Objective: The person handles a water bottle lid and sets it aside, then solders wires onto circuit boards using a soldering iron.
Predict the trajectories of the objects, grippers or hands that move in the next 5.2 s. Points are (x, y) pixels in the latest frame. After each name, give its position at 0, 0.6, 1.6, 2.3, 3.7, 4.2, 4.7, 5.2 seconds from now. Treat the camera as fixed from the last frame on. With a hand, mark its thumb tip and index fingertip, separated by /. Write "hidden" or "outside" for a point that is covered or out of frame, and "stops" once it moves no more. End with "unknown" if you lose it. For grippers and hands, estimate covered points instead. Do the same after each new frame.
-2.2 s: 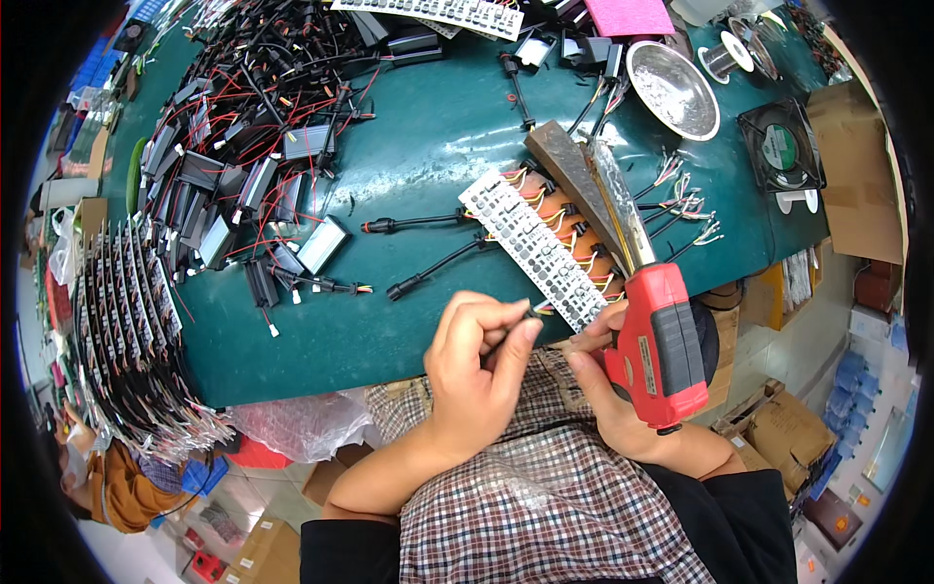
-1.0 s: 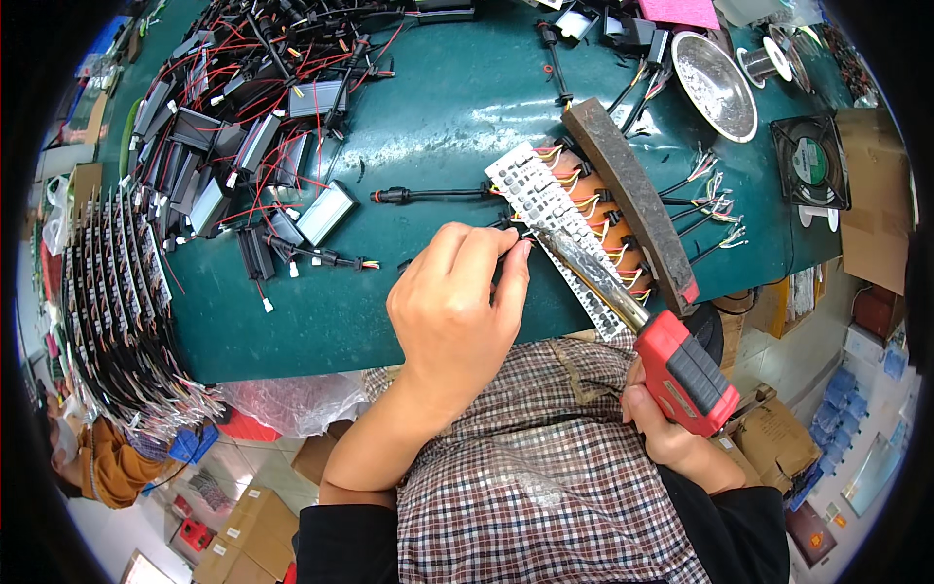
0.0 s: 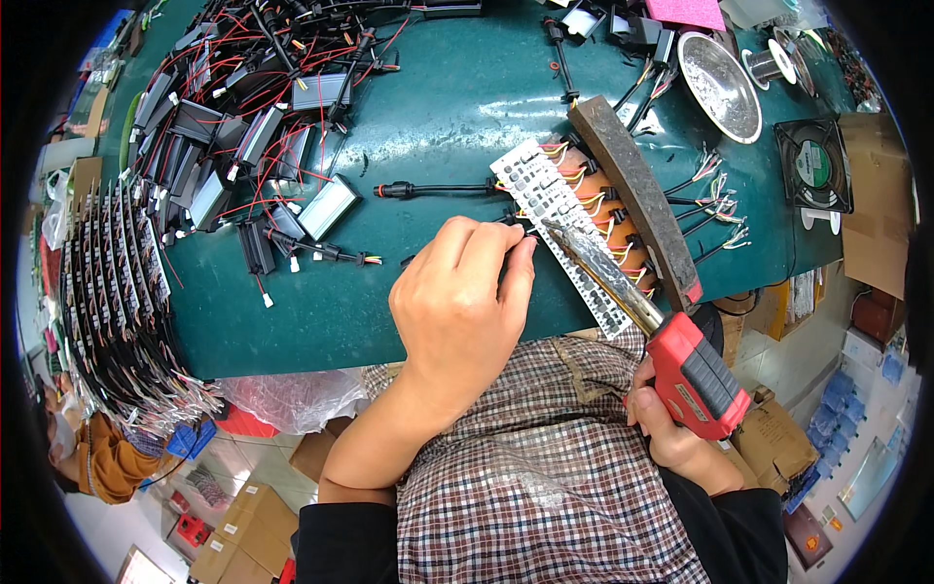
red soldering gun: (677, 350) (689, 360) (681, 363) (674, 356) (694, 365) (698, 365) (703, 372) (706, 370)
black connector cable with red ring: (509, 248) (497, 258) (504, 261) (498, 263) (498, 264) (495, 263) (495, 253) (496, 242)
black cable with plain socket: (431, 248) (431, 248) (431, 248) (431, 248) (431, 248) (431, 248) (437, 196) (433, 211)
right hand: (628, 394)/(629, 365) (636, 404)/(635, 364) (627, 407)/(631, 387) (623, 401)/(627, 381) (637, 404)/(635, 400) (641, 402)/(640, 404) (645, 407)/(642, 401) (645, 410)/(644, 378)

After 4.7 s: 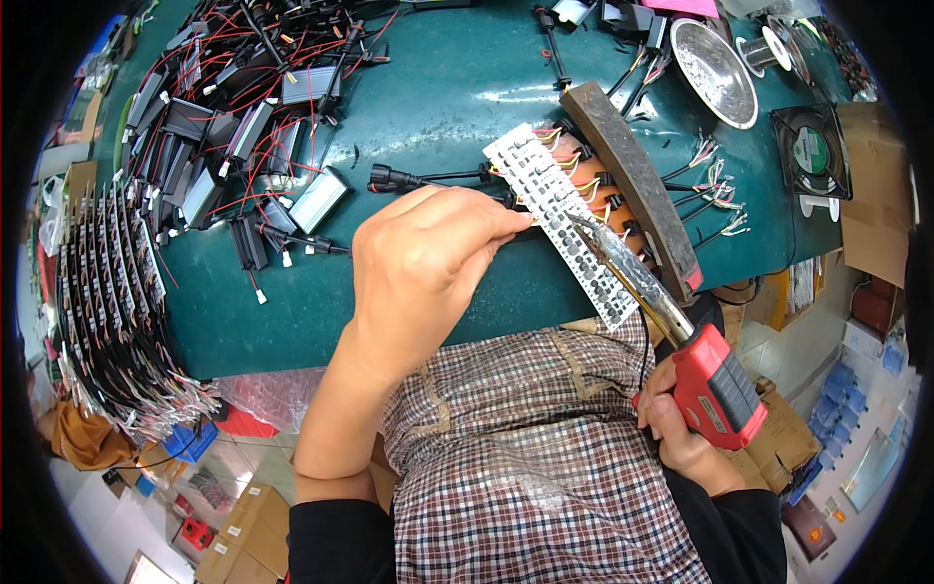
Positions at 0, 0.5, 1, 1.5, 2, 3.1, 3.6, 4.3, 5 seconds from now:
red soldering gun: (705, 361) (708, 359) (712, 348) (718, 336) (725, 332) (709, 358) (690, 365) (691, 362) (675, 355)
black connector cable with red ring: (490, 242) (490, 231) (489, 233) (488, 235) (487, 236) (509, 239) stops
black cable with plain socket: (428, 184) (425, 200) (436, 174) (426, 186) (432, 207) stops
left hand: (501, 232)/(512, 219) (503, 237)/(502, 218) (487, 232)/(507, 219) (498, 238)/(508, 215) (520, 239)/(517, 215) (519, 246)/(520, 228) (527, 233)/(523, 228) stops
right hand: (646, 398)/(643, 392) (646, 401)/(645, 368) (659, 388)/(656, 355) (662, 380)/(660, 342) (668, 375)/(668, 335) (647, 402)/(648, 364) (636, 408)/(640, 393) (635, 405)/(639, 389) (623, 401)/(628, 380)

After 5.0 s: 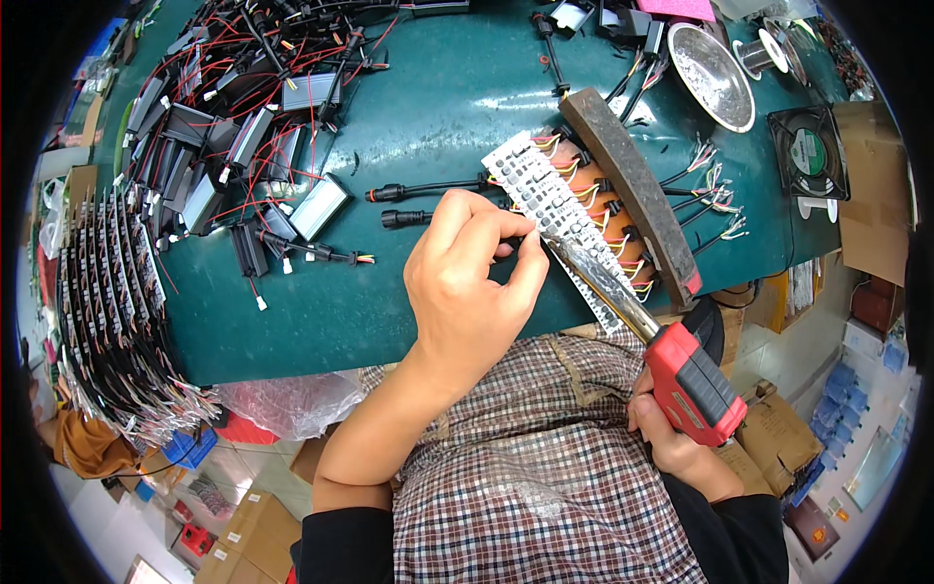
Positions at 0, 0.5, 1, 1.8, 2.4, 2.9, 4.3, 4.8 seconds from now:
red soldering gun: (676, 359) (684, 364) (693, 365) (690, 367) (711, 359) (702, 336) (681, 372) (687, 375)
left hand: (527, 235)/(526, 228) (531, 236)/(525, 234) (530, 237)/(524, 235) (510, 249)/(513, 237) (519, 256)/(527, 241) (522, 255)/(528, 247) stops
right hand: (624, 406)/(629, 385) (629, 407)/(631, 385) (637, 404)/(635, 399) (634, 411)/(634, 390) (648, 392)/(650, 387) (622, 369)/(647, 303) (633, 412)/(634, 399) (635, 415)/(638, 406)

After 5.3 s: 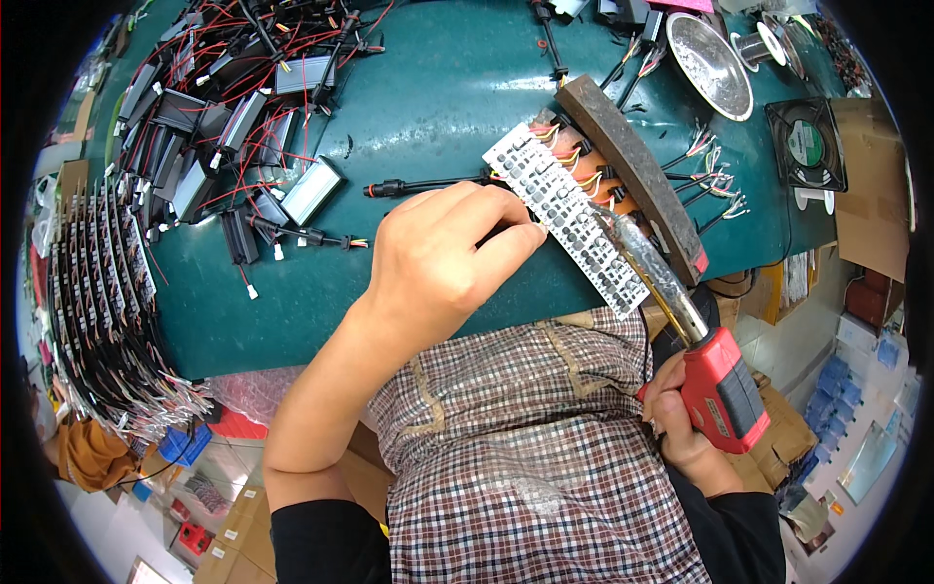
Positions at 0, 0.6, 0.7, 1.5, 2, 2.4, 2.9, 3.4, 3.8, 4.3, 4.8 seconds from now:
red soldering gun: (712, 365) (729, 350) (730, 346) (730, 343) (721, 286) (713, 286) (691, 295) (691, 363) (682, 356) (686, 351) (697, 355)
black connector cable with inline bulge: (314, 237) (314, 237) (314, 237) (462, 303) (547, 340) (581, 333) (535, 297) (511, 267) stops
left hand: (515, 242)/(526, 233) (525, 247)/(536, 223) (518, 246)/(527, 218) (297, 207)/(304, 171) (588, 345)/(583, 333) (592, 343)/(591, 322) (562, 303)/(553, 283) (538, 253)/(531, 243) stops
right hand: (652, 395)/(654, 400) (669, 383)/(676, 366) (672, 381)/(678, 364) (665, 379)/(670, 360) (614, 341)/(648, 293) (607, 343)/(642, 297) (605, 348)/(624, 305) (639, 401)/(647, 383) (633, 399)/(638, 382) (636, 395)/(637, 379) (644, 397)/(643, 373)

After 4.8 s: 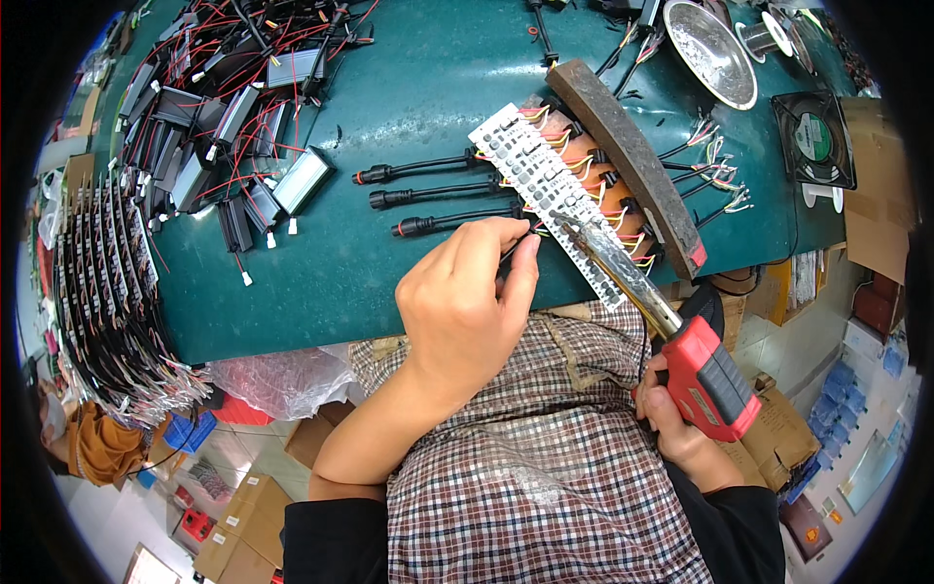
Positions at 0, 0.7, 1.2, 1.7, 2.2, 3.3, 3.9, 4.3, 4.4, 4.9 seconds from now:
red soldering gun: (695, 353) (701, 365) (690, 365) (683, 359) (697, 366) (691, 367) (684, 366) (699, 374) (701, 374) (708, 368)
left hand: (527, 241)/(517, 235) (531, 245)/(532, 222) (534, 245)/(530, 229) (531, 247)/(532, 232) (532, 247)/(534, 233) (529, 247)/(530, 236) stops
right hand: (638, 395)/(639, 369) (643, 403)/(643, 383) (638, 405)/(640, 386) (630, 401)/(634, 381) (639, 405)/(640, 392) (635, 409)/(639, 393) (633, 408)/(636, 391) (642, 409)/(640, 397) (644, 409)/(640, 399) (650, 401)/(650, 404)

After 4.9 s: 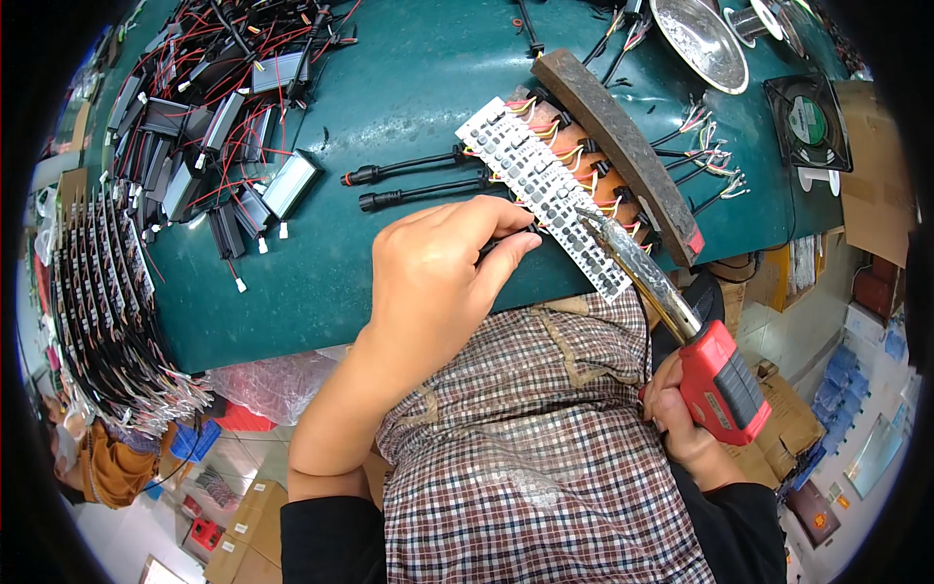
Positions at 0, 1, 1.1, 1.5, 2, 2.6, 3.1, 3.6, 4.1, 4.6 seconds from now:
red soldering gun: (709, 358) (690, 359) (689, 359) (700, 366) (709, 358) (711, 350) (715, 345) (728, 340) (742, 302) (709, 280)
black connector cable with inline bulge: (492, 248) (505, 262) (505, 262) (501, 262) (495, 263) stops
black connector cable with inline bulge: hidden hidden hidden hidden (304, 68) (304, 68) (279, 44) (491, 180) (576, 327) (585, 333)
left hand: (532, 241)/(517, 225) (532, 245)/(523, 238) (532, 245)/(524, 239) (532, 246)/(525, 240) (537, 249)/(532, 234) (308, 94)/(275, 81) (256, 90)/(239, 80) (420, 168)/(365, 124) (593, 315)/(568, 241) (596, 341)/(585, 280)
right hand: (652, 392)/(651, 396) (640, 401)/(644, 382) (640, 401)/(643, 382) (644, 405)/(643, 391) (655, 396)/(654, 373) (662, 389)/(663, 361) (662, 381)/(666, 350) (672, 373)/(675, 333) (657, 343)/(682, 290) (599, 329)/(644, 284)

